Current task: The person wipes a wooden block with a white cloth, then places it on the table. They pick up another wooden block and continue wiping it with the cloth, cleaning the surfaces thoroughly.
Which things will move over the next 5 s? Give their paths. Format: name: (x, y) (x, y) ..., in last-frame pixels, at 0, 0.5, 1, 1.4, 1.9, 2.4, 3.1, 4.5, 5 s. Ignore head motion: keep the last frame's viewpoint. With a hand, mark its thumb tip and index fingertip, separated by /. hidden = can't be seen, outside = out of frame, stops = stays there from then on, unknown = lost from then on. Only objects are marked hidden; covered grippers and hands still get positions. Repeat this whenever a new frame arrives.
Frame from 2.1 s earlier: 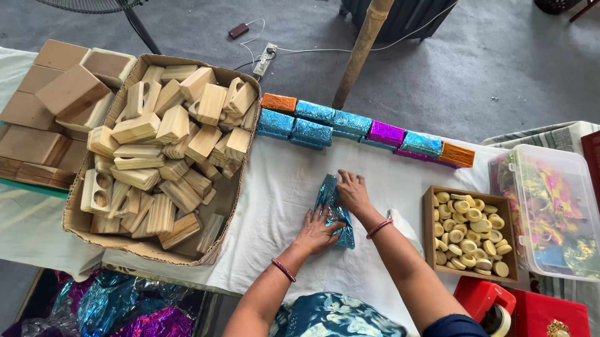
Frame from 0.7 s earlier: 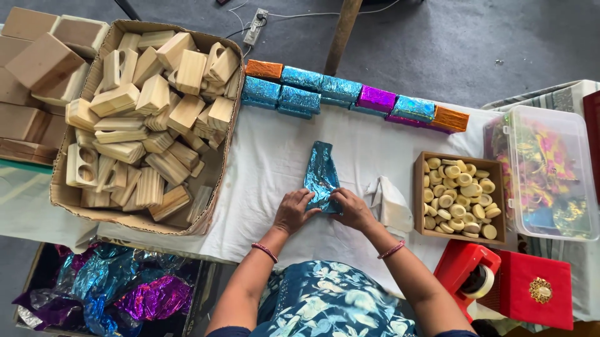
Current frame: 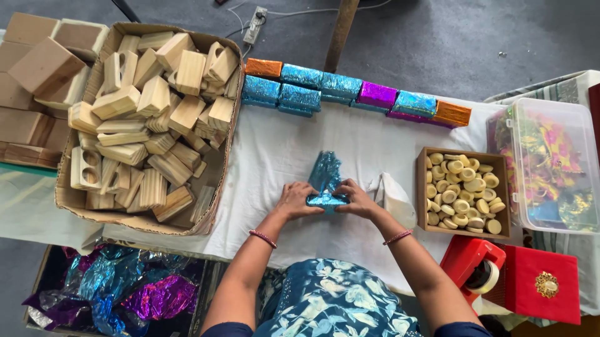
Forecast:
left hand: (322, 213)/(317, 194) (321, 182)/(314, 177) (328, 185)/(321, 184) (327, 193)/(321, 193) (325, 191)/(317, 189) (324, 193)/(319, 188) (323, 191)/(316, 186) (321, 189)/(310, 178) (321, 188)/(309, 174)
right hand: (336, 212)/(333, 194) (335, 183)/(335, 178) (331, 171)/(342, 165) (329, 172)/(336, 171) (337, 168)/(340, 170) (336, 175)/(339, 175) (335, 183)/(339, 172) (324, 204)/(327, 181) (324, 205)/(329, 173)

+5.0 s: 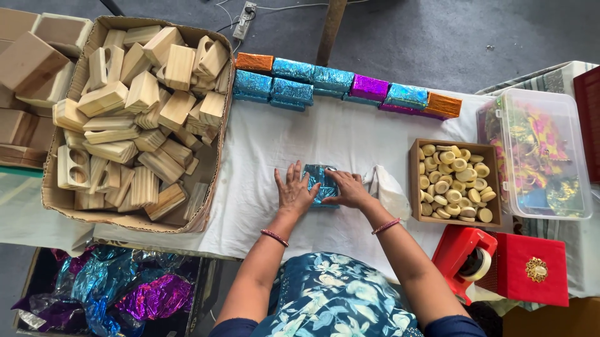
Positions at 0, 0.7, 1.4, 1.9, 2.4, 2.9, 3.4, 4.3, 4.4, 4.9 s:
block wrapped in blue foil: (322, 187) (324, 190) (324, 192) (323, 192) (324, 197) (322, 196) (320, 196) (328, 193) (329, 195) (333, 192)
left hand: (319, 185)/(307, 172) (318, 211)/(324, 188) (321, 212)/(326, 188) (319, 198)/(311, 168) (320, 198)/(314, 178) (317, 189)/(314, 186) (313, 190)/(315, 188) (317, 204)/(319, 196) (317, 205)/(327, 191) (321, 206)/(338, 202)
right hand: (323, 202)/(327, 170) (333, 190)/(331, 184) (328, 211)/(329, 189) (333, 175)/(345, 162) (330, 191)/(334, 186) (327, 192)/(323, 183) (330, 206)/(323, 190) (334, 215)/(334, 214) (346, 223)/(346, 222) (480, 286)/(491, 284)

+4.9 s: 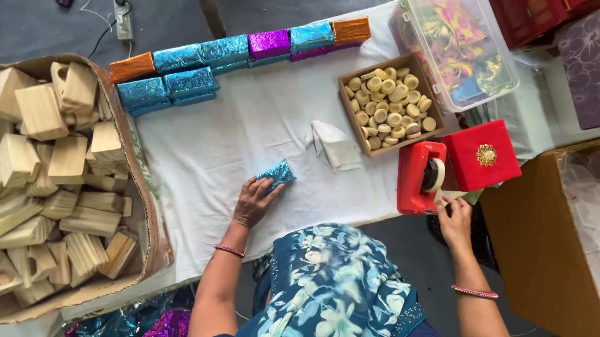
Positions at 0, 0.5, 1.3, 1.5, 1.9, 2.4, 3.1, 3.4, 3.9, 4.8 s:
block wrapped in blue foil: (275, 176) (273, 169) (267, 180) (264, 181) (259, 176) (261, 178) (279, 204) (277, 192) (275, 194) (248, 80)
left hand: (269, 194)/(283, 184) (265, 188)/(278, 176) (265, 193)/(264, 172) (266, 191)/(263, 171) (266, 187)/(266, 169) (275, 183)/(267, 174) (285, 188)/(281, 171) (267, 172)/(272, 165) (254, 168)/(261, 170) (251, 184)/(237, 170)
right hand: (439, 202)/(449, 195) (441, 210)/(439, 212) (331, 205)/(329, 190) (278, 189)/(283, 151) (270, 175)/(283, 147) (288, 198)/(280, 169) (290, 188)/(295, 147) (284, 159)/(285, 159) (288, 163)/(285, 168) (270, 67)/(274, 66)

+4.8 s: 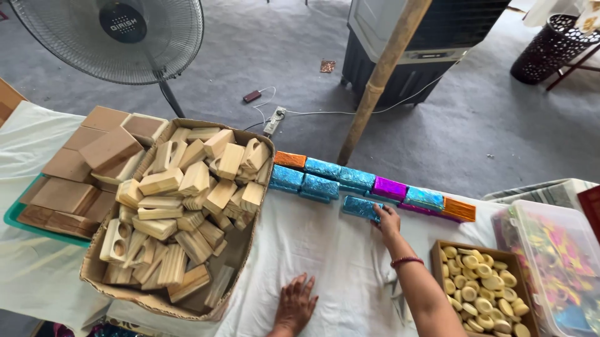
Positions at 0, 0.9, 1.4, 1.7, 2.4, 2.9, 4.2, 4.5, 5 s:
block wrapped in blue foil: (361, 209) (344, 205) stops
white cloth: (395, 279) (395, 279) (407, 268) (395, 273) (390, 296) (384, 294) (348, 287) (353, 280) (346, 318)
wooden block with swivel lid: (172, 266) (172, 266) (172, 266) (172, 266) (161, 256) (227, 264) (341, 285) stops
left hand: (317, 297)/(311, 276) (303, 303)/(301, 291) outside (165, 319)/(145, 317) (170, 268)/(151, 261) (224, 273)/(188, 262) (332, 272)/(340, 263) (335, 277)/(346, 269) (336, 278)/(339, 272)
right hand: (376, 204)/(378, 204) (359, 280)/(367, 261) (394, 297)/(404, 282) (391, 303)/(399, 287) (392, 320)/(400, 309) (386, 300)/(384, 286) (345, 297)/(345, 284) (346, 294)/(340, 282) (346, 292)/(343, 284)

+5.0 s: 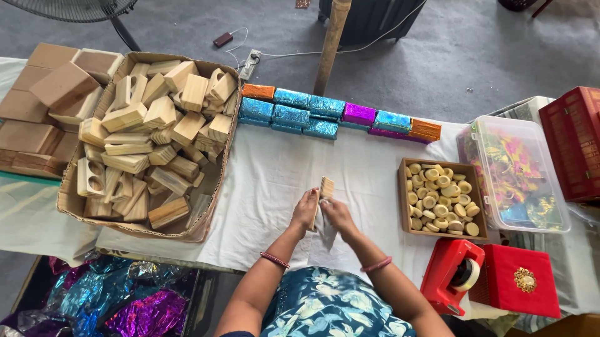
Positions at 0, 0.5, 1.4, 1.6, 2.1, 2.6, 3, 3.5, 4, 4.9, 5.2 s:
white cloth: (327, 227) (325, 229) (330, 203) (328, 205) (334, 198) (335, 198) (329, 200) (327, 210) (326, 219) (328, 208) (320, 212)
wooden block with swivel lid: (321, 200) (320, 203) (321, 219) (322, 214) (325, 209) (323, 213) (318, 210) (319, 195) (322, 205) stops
left hand: (315, 190)/(319, 189) (321, 193)/(319, 197) (318, 199)/(327, 205) (315, 193)/(326, 198) (331, 207)/(326, 192) (332, 221)/(322, 200) (324, 211)/(317, 193) (313, 193)/(323, 195) (318, 198)/(319, 195) (321, 198)/(322, 193) (308, 192)/(312, 189)
right hand: (325, 203)/(323, 198) (324, 210)/(322, 201) (334, 205)/(333, 193) (331, 206)/(329, 193) (339, 197)/(336, 181) (331, 197)/(331, 187) (326, 205)/(329, 194) (325, 212)/(326, 201) (321, 218)/(320, 206) (328, 212)/(326, 206) (328, 220)/(319, 211)

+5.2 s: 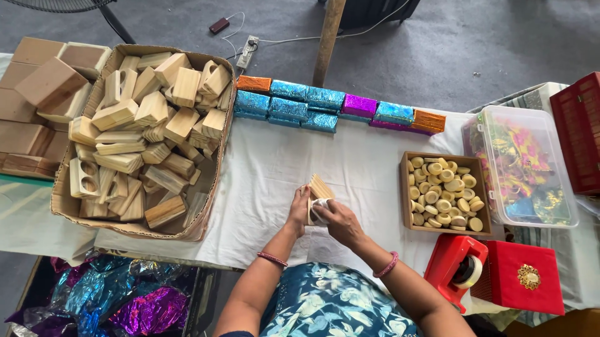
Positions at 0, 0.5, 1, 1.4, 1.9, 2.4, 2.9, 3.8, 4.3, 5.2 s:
white cloth: (319, 208) (332, 209) (325, 209) (315, 214) (313, 217) (311, 219) (326, 213) (326, 224) (324, 226) (327, 191)
wooden block with swivel lid: (318, 198) (322, 201) (322, 201) (315, 193) (324, 202) (316, 197) (325, 199) (324, 197) (323, 196) (320, 212)
left hand: (307, 187)/(310, 184) (314, 190)/(320, 195) (317, 193)/(322, 194) (309, 186)/(312, 189) (321, 193)/(321, 193) (309, 189)/(313, 190) (321, 192)/(325, 194) (322, 192)/(320, 192) (321, 190)/(319, 189) (317, 191)/(322, 191)
right hand: (326, 216)/(317, 206) (330, 201)/(330, 198) (321, 207)/(321, 201) (315, 223)/(313, 218) (323, 212)/(320, 204) (312, 229)/(312, 218) (322, 208)/(323, 201) (324, 204)/(324, 197) (322, 202)/(324, 198) (328, 193)/(329, 181)

